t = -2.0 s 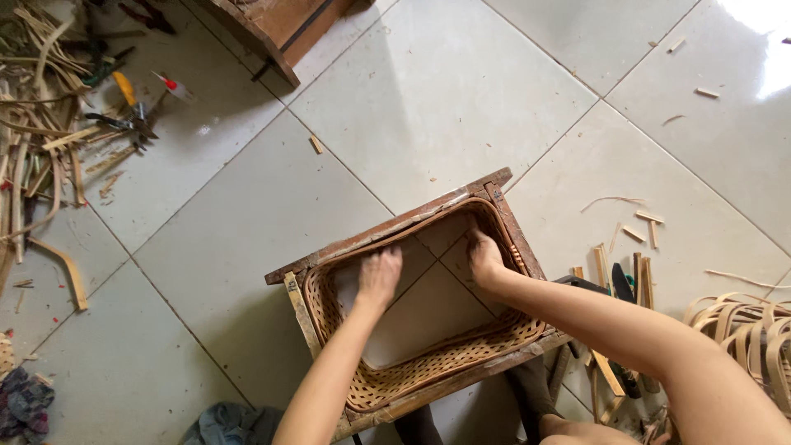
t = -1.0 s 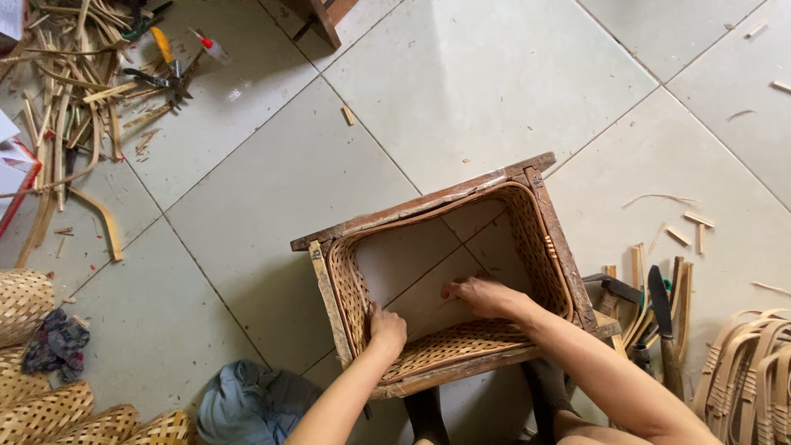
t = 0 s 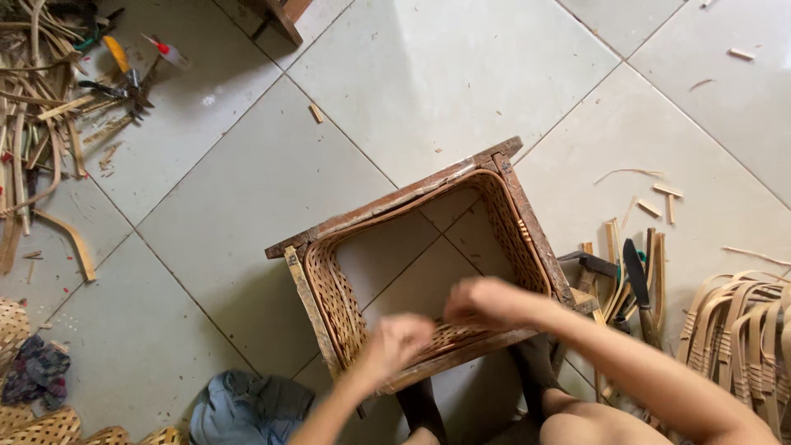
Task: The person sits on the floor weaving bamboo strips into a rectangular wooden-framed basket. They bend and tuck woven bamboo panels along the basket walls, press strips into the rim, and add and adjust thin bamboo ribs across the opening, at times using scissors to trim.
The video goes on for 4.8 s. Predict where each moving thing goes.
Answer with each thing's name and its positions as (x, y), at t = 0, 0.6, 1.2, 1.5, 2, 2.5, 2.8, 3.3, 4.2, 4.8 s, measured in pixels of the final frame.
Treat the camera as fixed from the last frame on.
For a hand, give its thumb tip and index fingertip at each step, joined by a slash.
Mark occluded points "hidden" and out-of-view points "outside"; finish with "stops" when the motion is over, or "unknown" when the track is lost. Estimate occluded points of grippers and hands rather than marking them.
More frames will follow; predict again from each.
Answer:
wooden-framed woven bamboo basket: (423, 272) (421, 282) (416, 278) (418, 280) (422, 277) (423, 274) (429, 265) (422, 279) (410, 292) (415, 285)
wooden-handled knife: (643, 299) (643, 299) (643, 299) (643, 299) (643, 299) (643, 299) (643, 299) (643, 299) (676, 315) (708, 373)
left hand: (427, 334)/(430, 324) (385, 219)/(384, 215) (373, 221)/(373, 213) (372, 222)/(373, 214) (376, 222)/(375, 211) (378, 222)/(376, 197) (419, 350)/(418, 334) (417, 365)/(416, 353) (450, 359)/(451, 346) (456, 353)/(456, 341)
right hand: (457, 316)/(445, 314) (568, 218)/(560, 211) (392, 207)/(389, 198) (391, 211)/(396, 204) (398, 206)/(401, 203) (410, 222)/(398, 205) (447, 353)/(443, 341) (448, 361)/(438, 351) (618, 288)/(621, 279) (560, 339)/(540, 299)

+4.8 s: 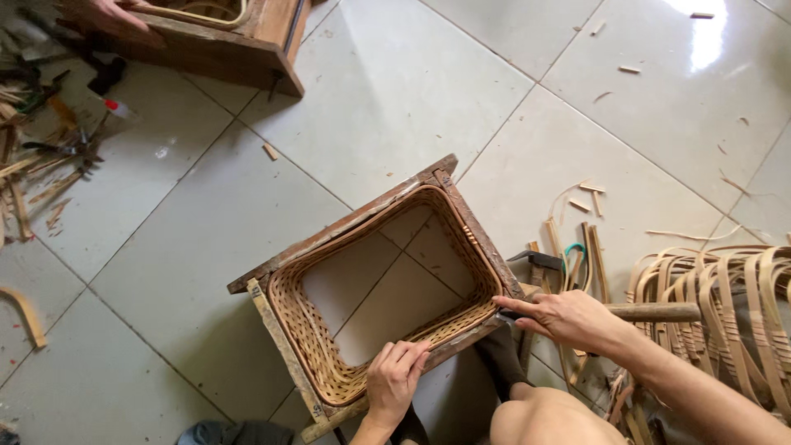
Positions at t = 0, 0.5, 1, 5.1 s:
wooden-framed woven bamboo basket: (381, 294) (381, 294) (382, 295) (496, 355)
wooden-handled knife: (612, 313) (600, 297) (600, 290) hidden
right hand: (518, 324)/(496, 292) (516, 321)/(493, 296) (514, 318)/(494, 298) outside

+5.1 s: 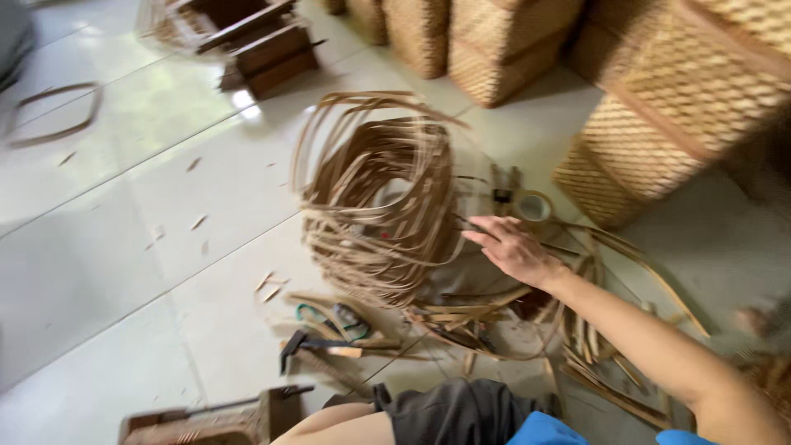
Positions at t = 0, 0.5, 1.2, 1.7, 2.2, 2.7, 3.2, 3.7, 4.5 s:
wooden-framed woven bamboo basket: (204, 426) outside outside outside outside outside outside outside outside
thin bamboo rim hoop: (383, 173) (330, 168) outside outside outside outside outside outside outside
right hand: (494, 247)/(479, 235) (354, 285)/(327, 293) outside outside outside outside outside (138, 398)/(151, 390) (258, 391)/(218, 403)

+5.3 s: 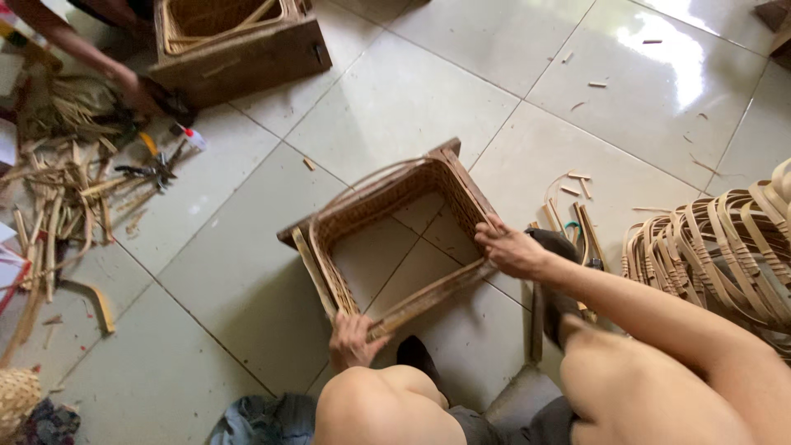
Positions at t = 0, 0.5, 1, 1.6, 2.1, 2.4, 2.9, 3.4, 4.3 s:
wooden-framed woven bamboo basket: (395, 244) (408, 249) (406, 244) (406, 249) (408, 249) (406, 251) (405, 246) (410, 252) (401, 258)
thin bamboo rim hoop: (398, 241) (408, 246) (409, 240) (409, 242) (409, 244) (404, 244) (406, 248) (411, 254) (401, 256)
left hand: (387, 340)/(371, 327) (401, 346)/(381, 334) (403, 344)/(379, 333) (399, 345)/(379, 335) (403, 349)/(381, 335) (401, 349)/(381, 336) (334, 293)/(326, 294) (334, 280)/(313, 289) (391, 217)/(396, 209)
right hand: (496, 261)/(497, 249) (525, 267)/(518, 260) (331, 290)/(341, 280) (340, 288)/(347, 282) (340, 263)/(340, 251) (379, 193)/(373, 193) (395, 220)/(385, 216) (400, 226)/(391, 224) (487, 218)/(489, 203)

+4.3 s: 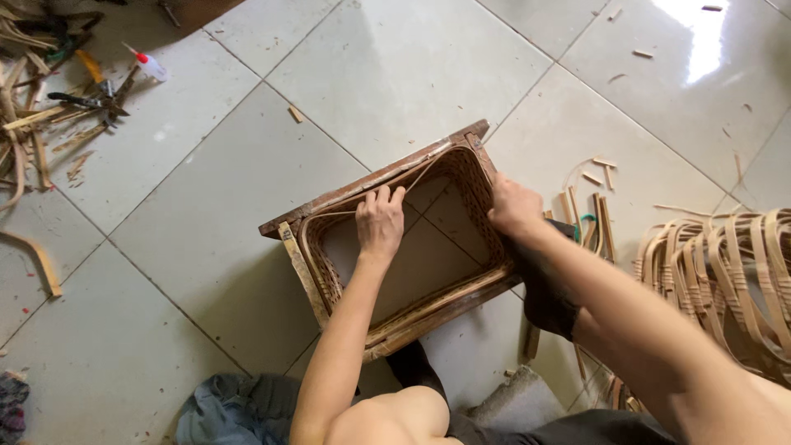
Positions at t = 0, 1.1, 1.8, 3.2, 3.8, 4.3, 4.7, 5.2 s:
wooden-framed woven bamboo basket: (395, 241) (392, 245) (400, 241) (412, 228) (417, 220) (421, 226) stops
thin bamboo rim hoop: (398, 244) (395, 249) (403, 244) (416, 217) (417, 212) (420, 224) (420, 218) (421, 225)
left hand: (391, 200)/(398, 190) (401, 206)/(397, 206) (409, 201)/(388, 166) (419, 178)/(390, 167) (379, 283)/(376, 267) (351, 337)/(350, 323) (326, 280)/(329, 279) (332, 262)/(328, 269)
right hand: (499, 208)/(503, 191) (493, 192)/(497, 192) (526, 270)/(513, 259) (412, 295)/(423, 288) (419, 291)/(411, 289) stops

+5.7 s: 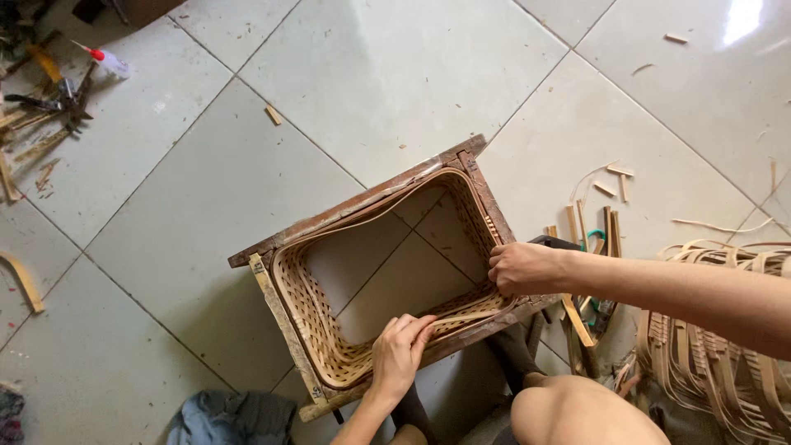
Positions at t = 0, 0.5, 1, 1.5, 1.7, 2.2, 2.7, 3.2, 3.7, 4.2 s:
wooden-framed woven bamboo basket: (389, 278) (401, 264) (400, 258) (396, 258) (398, 259) (400, 258) (345, 247) (327, 242) (347, 252) (387, 285)
thin bamboo rim hoop: (389, 279) (400, 266) (398, 260) (395, 260) (396, 261) (398, 260) (346, 247) (320, 243) (343, 252) (387, 285)
short bamboo stick: hidden hidden hidden hidden hidden hidden hidden (601, 276) (597, 269) (604, 244)
left hand: (432, 331)/(430, 318) (439, 351)/(431, 303) (441, 344)/(431, 309) (441, 348)/(433, 312) (441, 347)/(434, 312) (440, 345)/(432, 315) (367, 337)/(365, 299) (359, 343)/(363, 292) (442, 314)/(423, 303) (473, 327)/(453, 316)
right hand: (511, 288)/(518, 284) (328, 300)/(333, 289) (286, 310)/(305, 302) (284, 310)/(305, 299) (284, 310)/(305, 301) (288, 308)/(307, 298) (473, 242)/(469, 235) (584, 334)/(597, 330) (595, 321)/(600, 321) (670, 273)/(669, 279)

